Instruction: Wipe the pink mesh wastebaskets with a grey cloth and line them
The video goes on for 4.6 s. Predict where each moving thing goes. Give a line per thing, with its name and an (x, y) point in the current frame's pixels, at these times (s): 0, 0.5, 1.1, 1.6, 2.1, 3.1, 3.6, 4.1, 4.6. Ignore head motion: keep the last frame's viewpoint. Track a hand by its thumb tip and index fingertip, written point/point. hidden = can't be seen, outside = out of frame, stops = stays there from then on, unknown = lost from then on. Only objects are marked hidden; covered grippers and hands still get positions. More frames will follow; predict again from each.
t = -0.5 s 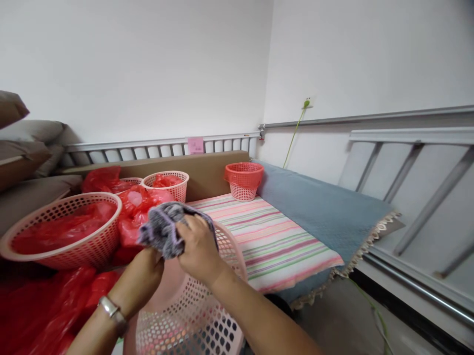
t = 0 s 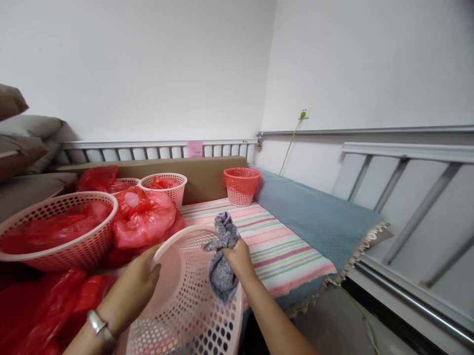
pink mesh wastebasket: (185, 298) (184, 296) (184, 304) (181, 303) (190, 304) (194, 310) (192, 305) (190, 307) (188, 309)
grey cloth with purple trim: (223, 254) (162, 237) (221, 253) (198, 227) (150, 245) (160, 253) (226, 250) (141, 264) (222, 247)
left hand: (163, 259)/(173, 240) (164, 257)/(178, 243) (159, 273)/(164, 249) (153, 261)/(165, 239) (158, 263)/(166, 249) (160, 280)/(178, 253) (154, 281)/(168, 248) unknown
right hand: (222, 243)/(221, 230) (174, 250)/(167, 236) (221, 245)/(220, 230) (206, 231)/(200, 220) (159, 258)/(151, 242) (171, 269)/(159, 248) (227, 242)/(226, 227) (150, 280)/(133, 261) (221, 245)/(223, 227)

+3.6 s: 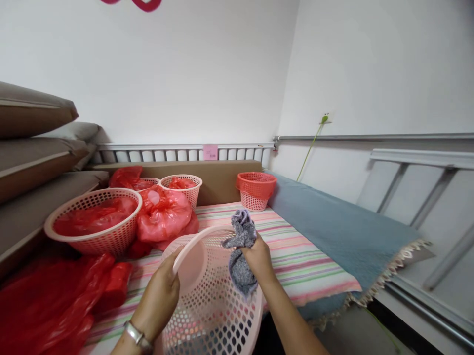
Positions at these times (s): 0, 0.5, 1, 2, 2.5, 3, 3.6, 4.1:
grey cloth with purple trim: (241, 250) (169, 252) (237, 247) (181, 240) (238, 243) (186, 241) (236, 236) (188, 241)
right hand: (242, 243)/(241, 229) (176, 267)/(163, 249) (237, 245)/(239, 229) (188, 252)/(179, 238) (240, 239)/(238, 224) (193, 257)/(185, 238) (239, 238)/(235, 224) (197, 256)/(189, 238)

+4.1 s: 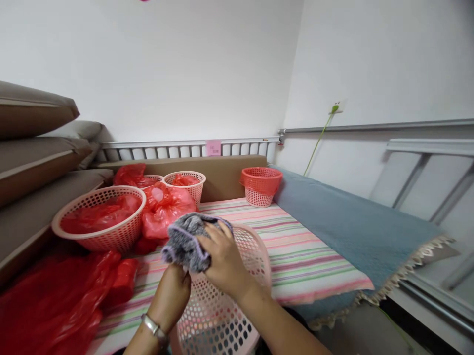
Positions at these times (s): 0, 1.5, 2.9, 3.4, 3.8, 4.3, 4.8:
grey cloth with purple trim: (191, 241) (199, 222) (261, 244) (196, 243) (241, 224) (254, 234) (240, 223)
right hand: (200, 256)/(192, 238) (206, 233)/(201, 221) (260, 241)/(262, 226) (209, 255)/(197, 238) (242, 231)/(241, 213) (254, 231)/(253, 215) (246, 227)/(240, 215)

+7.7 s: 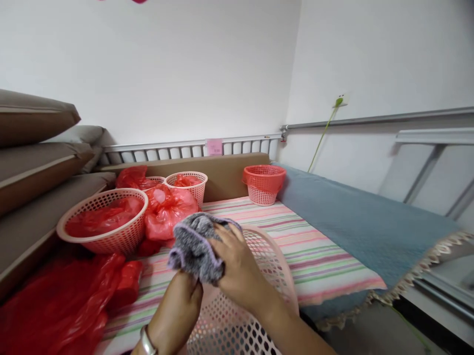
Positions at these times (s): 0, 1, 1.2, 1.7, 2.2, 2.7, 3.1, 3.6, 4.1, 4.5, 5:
pink mesh wastebasket: (236, 298) (226, 294) (226, 294) (225, 296) (228, 296) (224, 297) (231, 297) (231, 301) (229, 300) (232, 297) (229, 295)
grey cloth with purple trim: (199, 247) (237, 229) (189, 249) (245, 237) (195, 234) (246, 236) (232, 229) (237, 232) (247, 232) (212, 224) (254, 242)
left hand: (202, 276)/(210, 250) (194, 264)/(199, 238) unknown
right hand: (212, 262)/(198, 238) (243, 238)/(233, 222) (208, 260)/(196, 244) (248, 242)/(246, 223) (210, 253)/(198, 236) (245, 239)/(244, 220) (235, 242)/(229, 220) (240, 242)/(236, 222) (251, 238)/(246, 220) (220, 240)/(212, 228) (255, 239)/(250, 222)

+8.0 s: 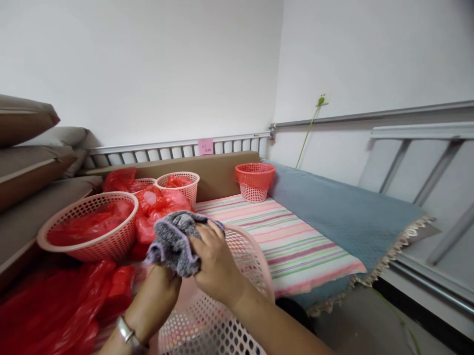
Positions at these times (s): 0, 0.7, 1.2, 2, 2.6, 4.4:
grey cloth with purple trim: (180, 243) (213, 225) (239, 245) (194, 239) (248, 257) (189, 234)
left hand: (182, 266)/(192, 249) (182, 273)/(187, 245) (181, 273)/(188, 243) (191, 270)/(203, 248) (182, 276)/(187, 247) (184, 267)/(196, 249)
right hand: (186, 258)/(176, 239) (219, 241)/(211, 222) (239, 242)/(236, 226) (202, 252)/(193, 233) (248, 247)/(246, 231) (200, 247)/(191, 228)

